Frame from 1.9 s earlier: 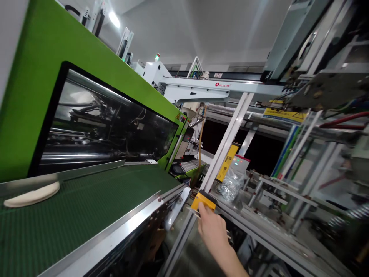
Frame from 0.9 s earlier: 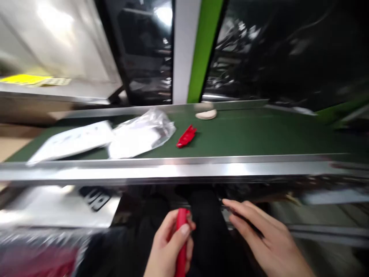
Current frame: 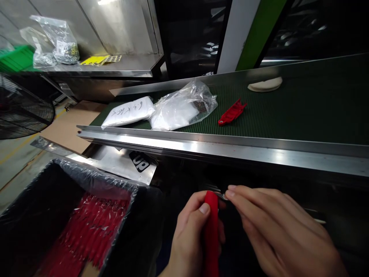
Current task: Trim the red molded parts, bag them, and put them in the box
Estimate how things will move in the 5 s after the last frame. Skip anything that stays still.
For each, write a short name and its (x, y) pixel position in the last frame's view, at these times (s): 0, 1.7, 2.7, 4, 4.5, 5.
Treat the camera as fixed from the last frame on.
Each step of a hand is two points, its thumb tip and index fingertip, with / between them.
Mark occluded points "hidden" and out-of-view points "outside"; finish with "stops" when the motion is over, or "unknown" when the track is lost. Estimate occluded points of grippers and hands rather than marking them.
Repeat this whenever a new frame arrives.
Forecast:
red molded plastic part: (211, 233) (197, 228) (205, 246) (204, 253) (201, 258) (200, 259)
thin metal trimming tools: (254, 205) (262, 216) (260, 218) (255, 209) (263, 216) (263, 218)
left hand: (206, 200)/(221, 204) (208, 203)/(204, 196) (220, 241)/(217, 224) (210, 252)/(223, 239) (208, 235)/(225, 237) (204, 234)/(222, 236)
right hand: (248, 214)/(227, 197) (261, 222)/(246, 208) (252, 229)/(229, 211) (258, 221)/(240, 204) (254, 231)/(229, 224) (253, 230)/(228, 223)

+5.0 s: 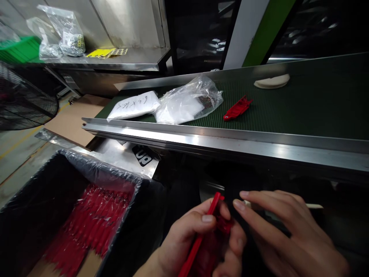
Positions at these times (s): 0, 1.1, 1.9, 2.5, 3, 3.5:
red molded plastic part: (205, 240) (215, 252) (307, 93) (292, 114) stops
red molded plastic part: (238, 109) (238, 109) (238, 109) (240, 84) (230, 214) (210, 236)
thin metal trimming tools: (268, 205) (285, 191) hidden hidden (286, 190) (250, 205)
left hand: (211, 217)/(229, 219) (214, 221)/(229, 231) (311, 105)/(314, 90) (249, 90)/(247, 80) (236, 186)/(241, 186) (203, 205)/(216, 210)
right hand: (257, 217)/(234, 208) (272, 209)/(266, 189) unknown

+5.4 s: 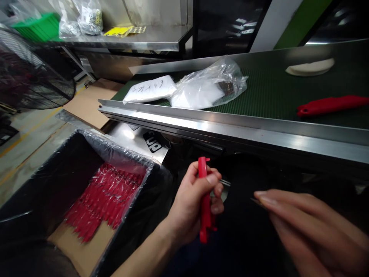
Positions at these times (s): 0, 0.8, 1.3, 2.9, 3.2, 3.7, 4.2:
red molded plastic part: (205, 200) (220, 222) (219, 227) (241, 263) (212, 249) (220, 242) (191, 187)
thin metal trimming tools: (268, 206) (273, 198) (269, 200) (300, 187) (284, 199) (271, 201) (232, 223)
left hand: (216, 174)/(213, 173) (243, 213)/(231, 201) (236, 219)/(236, 206) (235, 239)/(261, 262) (220, 210)/(255, 234) (221, 197)/(256, 235) (184, 161)/(198, 157)
right hand: (274, 225)/(258, 209) (260, 204)/(240, 187) (265, 214)/(244, 197) (279, 203)/(266, 192) (277, 206)/(264, 189) (247, 197)/(245, 198) (226, 237)/(203, 225)

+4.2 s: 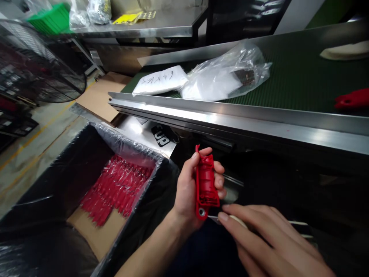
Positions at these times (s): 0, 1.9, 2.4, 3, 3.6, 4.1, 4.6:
red molded plastic part: (205, 183) (186, 187) (195, 188) (205, 184) (240, 181) (221, 197) (216, 193)
thin metal trimming tools: (251, 223) (269, 78) stops
small clear plastic bag: hidden (221, 109) (220, 180) (225, 185) (223, 189) (220, 178) (214, 184)
left hand: (199, 155)/(213, 151) (195, 177)/(193, 170) (211, 180)/(200, 174) (216, 186)/(210, 173) (208, 182)/(204, 171) (203, 172)/(204, 175) (200, 172)/(202, 177)
right hand: (244, 237)/(220, 223) (226, 100)/(232, 113) (236, 174)/(237, 178) (231, 189)/(235, 195) (268, 205)/(266, 194) (246, 223)/(236, 221) (243, 223)/(226, 213)

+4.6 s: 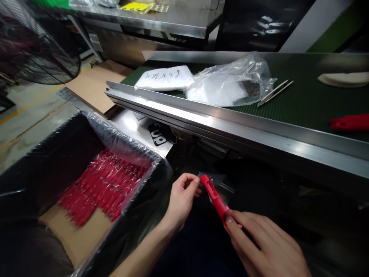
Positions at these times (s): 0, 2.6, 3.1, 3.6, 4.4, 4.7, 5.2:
red molded plastic part: (352, 123) (352, 123) (352, 123) (341, 111) (176, 190) (177, 190) (199, 197)
small clear plastic bag: hidden hidden hidden hidden hidden (220, 95) (214, 174)

